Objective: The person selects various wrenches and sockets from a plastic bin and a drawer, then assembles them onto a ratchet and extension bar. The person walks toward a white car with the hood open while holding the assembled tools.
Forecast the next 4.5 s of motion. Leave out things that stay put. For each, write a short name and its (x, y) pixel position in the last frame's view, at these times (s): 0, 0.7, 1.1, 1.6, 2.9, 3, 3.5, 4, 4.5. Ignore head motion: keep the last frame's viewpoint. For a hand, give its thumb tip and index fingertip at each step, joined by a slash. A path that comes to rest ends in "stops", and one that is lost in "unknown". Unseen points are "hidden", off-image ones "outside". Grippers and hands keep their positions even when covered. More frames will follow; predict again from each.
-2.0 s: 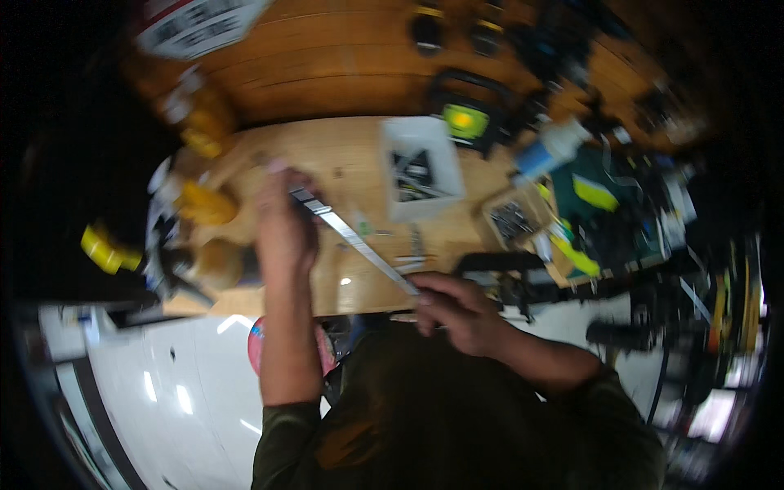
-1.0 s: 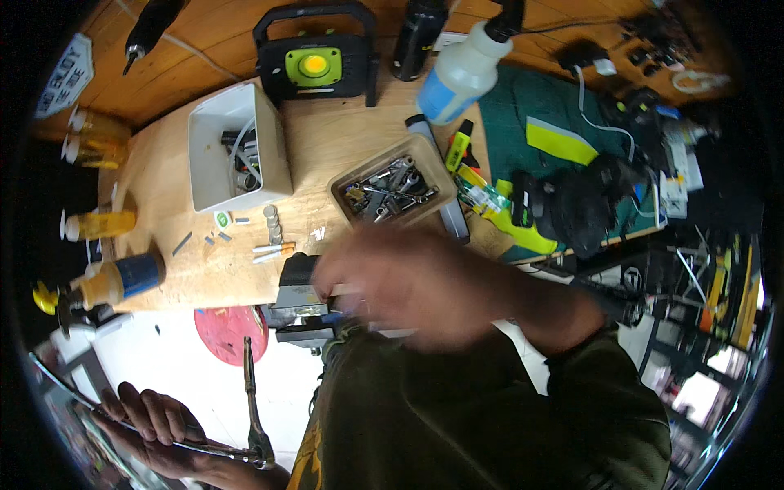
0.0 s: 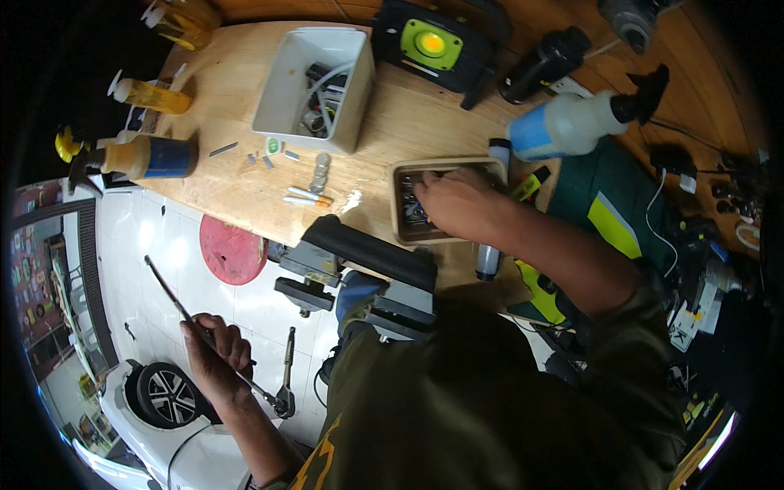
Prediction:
long chrome extension bar: (206, 338) (212, 331) (211, 300) (211, 280) (215, 304) (213, 305) (217, 312) (222, 319) (225, 322)
chrome ratchet handle: (287, 374) (277, 375) (264, 351) (268, 337) (280, 354) (281, 356) (284, 359) (289, 367) (289, 368)
small steel wrench: hidden hidden hidden hidden hidden hidden (442, 203) (431, 202) (450, 190)
left hand: (181, 325)/(209, 322) (193, 321)/(220, 324) (198, 290)/(224, 298) (195, 268)/(220, 272) (196, 286)/(222, 291) (196, 287)/(222, 292) (200, 294)/(224, 298) (203, 304)/(230, 308) (205, 308)/(233, 311)
right hand: (439, 208)/(429, 191) (430, 228)/(446, 214) (432, 229)/(449, 199) (460, 226)/(453, 197) (483, 206)/(470, 184) (485, 205)/(473, 183) (473, 227)/(465, 215) (460, 235)/(458, 230) (459, 204)/(459, 214)

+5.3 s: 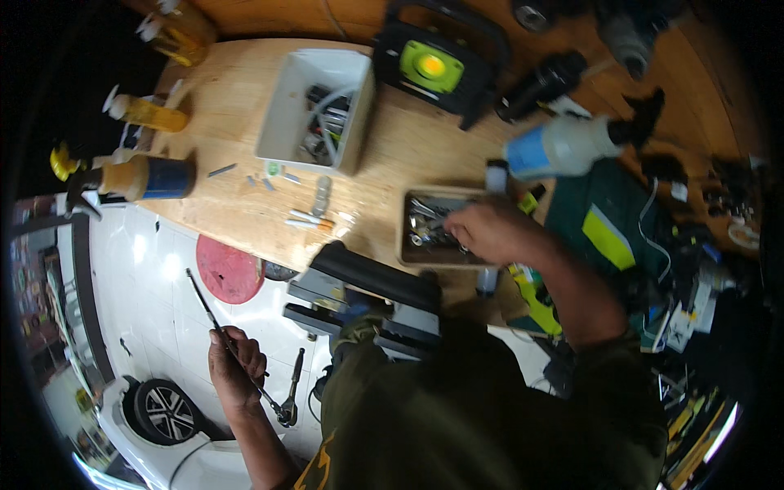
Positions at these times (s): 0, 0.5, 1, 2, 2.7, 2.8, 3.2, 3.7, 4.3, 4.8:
long chrome extension bar: (229, 344) (195, 249) (192, 217) (199, 193) (190, 196) (189, 199) (195, 191) (198, 186) (196, 194) (194, 194)
chrome ratchet handle: (294, 390) (221, 309) (195, 272) (204, 257) (202, 261) (211, 254) (211, 248) (213, 246) (216, 253) (217, 252)
small chrome socket: hidden (270, 98) (270, 98) hidden hidden (213, 213) (218, 203) (222, 199) (222, 207) (220, 205)
white plastic bin: (316, 111) (316, 111) (343, 118) (306, 98) (306, 98) (306, 98) (306, 98) (309, 116) (316, 128) (322, 131)
left hand: (208, 331)/(236, 337) (183, 237)/(203, 247) (184, 205)/(201, 219) (193, 178)/(209, 191) (199, 196)/(211, 204) (206, 199)/(217, 207) (212, 194)/(223, 198) (215, 187)/(226, 194) (214, 197)/(224, 202) (213, 196)/(223, 200)
right hand: (458, 228)/(453, 223) (327, 114)/(334, 106) (336, 139)/(344, 141) (265, 108)/(269, 110) (219, 194)/(224, 174) (295, 158)/(295, 145) (326, 164)/(330, 156) (324, 145)/(335, 147) (315, 166)/(318, 165) (340, 134)/(343, 135)

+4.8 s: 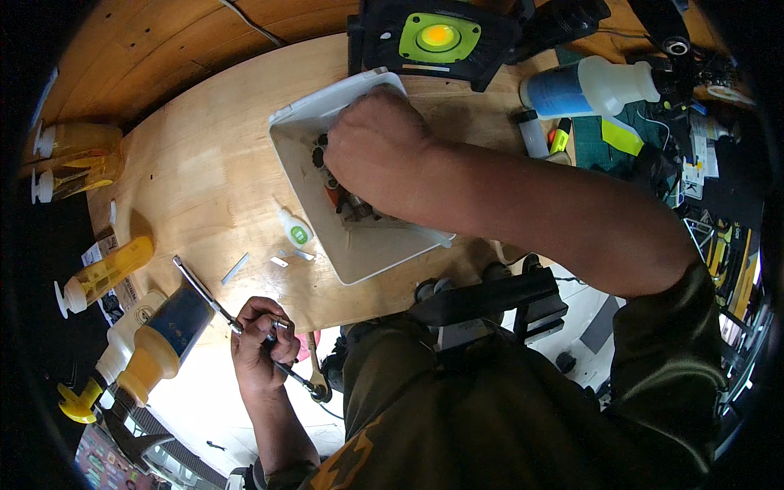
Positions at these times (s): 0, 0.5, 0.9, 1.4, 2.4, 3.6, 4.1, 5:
long chrome extension bar: (240, 331) (243, 324) (242, 313) (250, 318) (275, 385) (371, 489) outside outside
chrome ratchet handle: (316, 369) (316, 369) (314, 369) (316, 377) (354, 435) (437, 476) outside outside
small chrome socket: (281, 323) (285, 319) (277, 302) (288, 296) (301, 307) (359, 444) (330, 466) (342, 458)
socket with black adapter shank: hidden hidden (268, 320) (273, 316) (286, 376) (384, 484) outside outside
white plastic bin: (359, 178) (358, 176) (376, 172) (382, 160) (369, 168) stops
left hand: (263, 319)/(273, 311) (266, 313)/(277, 308) (256, 299)/(274, 292) (258, 299)/(275, 291) (262, 361)/(278, 355) (362, 486)/(374, 487) outside outside
right hand: (367, 163)/(367, 161) (363, 200)/(363, 194) (368, 202)/(352, 181) (375, 200)/(357, 187) (387, 428)/(364, 404) (433, 470)/(421, 463) (403, 485)/(394, 481) outside

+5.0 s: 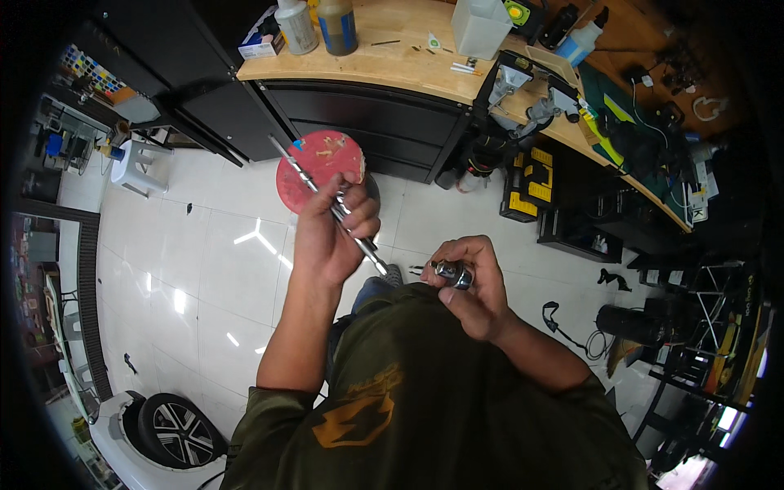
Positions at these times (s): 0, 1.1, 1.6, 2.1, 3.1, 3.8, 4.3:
long chrome extension bar: (328, 203) (366, 221) (364, 221) (366, 211) (359, 222) (372, 223) (381, 223)
chrome ratchet handle: (451, 273) (431, 258) (456, 254) (444, 257) (454, 264) hidden hidden
socket with black adapter shank: (342, 208) (406, 228) (402, 230) (401, 226) (399, 233) (411, 246) (411, 247)
left hand: (336, 177)/(350, 178) (396, 248)/(420, 192) (370, 210)/(402, 196) (374, 198)/(399, 196) (369, 207)/(393, 222) (392, 231)/(405, 234) (395, 221)/(411, 237)
right hand: (444, 288)/(448, 256) (415, 254)/(422, 234) (430, 245)/(435, 237) (417, 252)/(416, 251) (455, 230)/(443, 235) (431, 255)/(424, 261) (428, 259)/(431, 271)

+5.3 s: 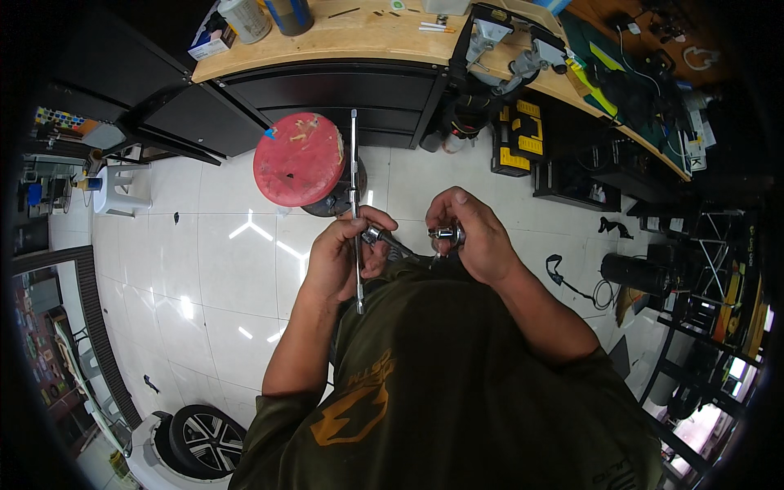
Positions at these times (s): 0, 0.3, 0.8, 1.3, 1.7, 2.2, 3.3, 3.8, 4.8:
long chrome extension bar: (356, 212) (351, 209) (347, 206) (349, 201) (357, 197) (343, 202) (375, 224) (398, 226) (481, 190)
chrome ratchet handle: (446, 239) hidden hidden hidden hidden (423, 254) (465, 237) (465, 237) (600, 246)
small chrome socket: hidden hidden (362, 230) (360, 227) (359, 224) (357, 221) (385, 240) (420, 228) (488, 207)
socket with black adapter shank: (388, 240) (388, 231) (381, 218) (385, 221) (392, 219) (395, 217) (408, 218) (426, 229) (502, 188)
left hand: (357, 217)/(386, 224) (357, 213)/(384, 213) (354, 196)/(385, 208) (365, 200)/(381, 209) (383, 225)/(389, 205) (340, 194)/(376, 194) (379, 206)/(399, 216) (406, 221)/(420, 225) (490, 176)/(499, 186)
right hand: (457, 191)/(433, 216) (419, 230)/(416, 234) (406, 231)/(411, 237) (404, 232)/(413, 238) (414, 237)/(415, 236) (419, 238)/(416, 243) (435, 231)/(431, 220) (441, 231)/(434, 224) (544, 210)/(540, 203)

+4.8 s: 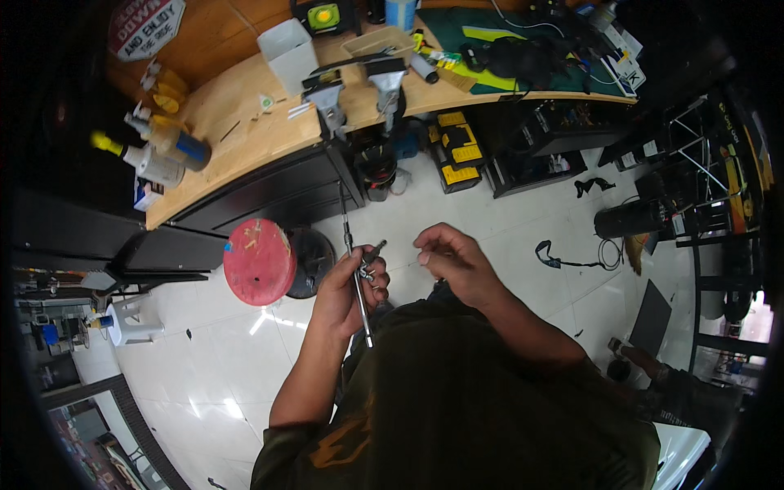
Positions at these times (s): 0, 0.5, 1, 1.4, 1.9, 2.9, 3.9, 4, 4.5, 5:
long chrome extension bar: (354, 263) (517, 209) (594, 195) (590, 164) (613, 202) (638, 249) (642, 254) (640, 254) (641, 248) (640, 255)
chrome ratchet handle: (519, 250) (575, 226) (605, 189) (588, 168) (618, 206) (644, 248) (647, 251) (645, 250) (643, 243) (643, 250)
black tool drawer: (570, 129) (570, 129) (570, 129) (570, 129) (575, 143) (563, 172) stops
clear plastic bag: hidden hidden hidden hidden hidden (546, 146) (567, 145) (582, 152) (602, 140) (602, 140)
orange socket holder strip: hidden hidden hidden hidden (563, 121) (563, 121) (586, 147) (605, 145) stops
yellow-handled pliers: hidden hidden hidden hidden hidden hidden (566, 197) (566, 197) (566, 197) (582, 188)
left hand: (356, 248)/(372, 251) (529, 221)/(529, 224) (602, 204)/(591, 205) (598, 172)/(586, 174) (620, 202)/(620, 212) (643, 243)/(646, 249) (645, 247)/(649, 251) (644, 247)/(648, 250) (643, 239)/(646, 243) (642, 246)/(645, 250)
right hand: (420, 255)/(417, 248) (574, 193)/(567, 194) (620, 177)/(615, 174) (610, 139)/(608, 136) (601, 151)/(597, 149) (586, 176)/(578, 170) (596, 180)/(592, 179) (614, 179)/(609, 178) (574, 189)/(562, 178) (587, 176)/(582, 169)

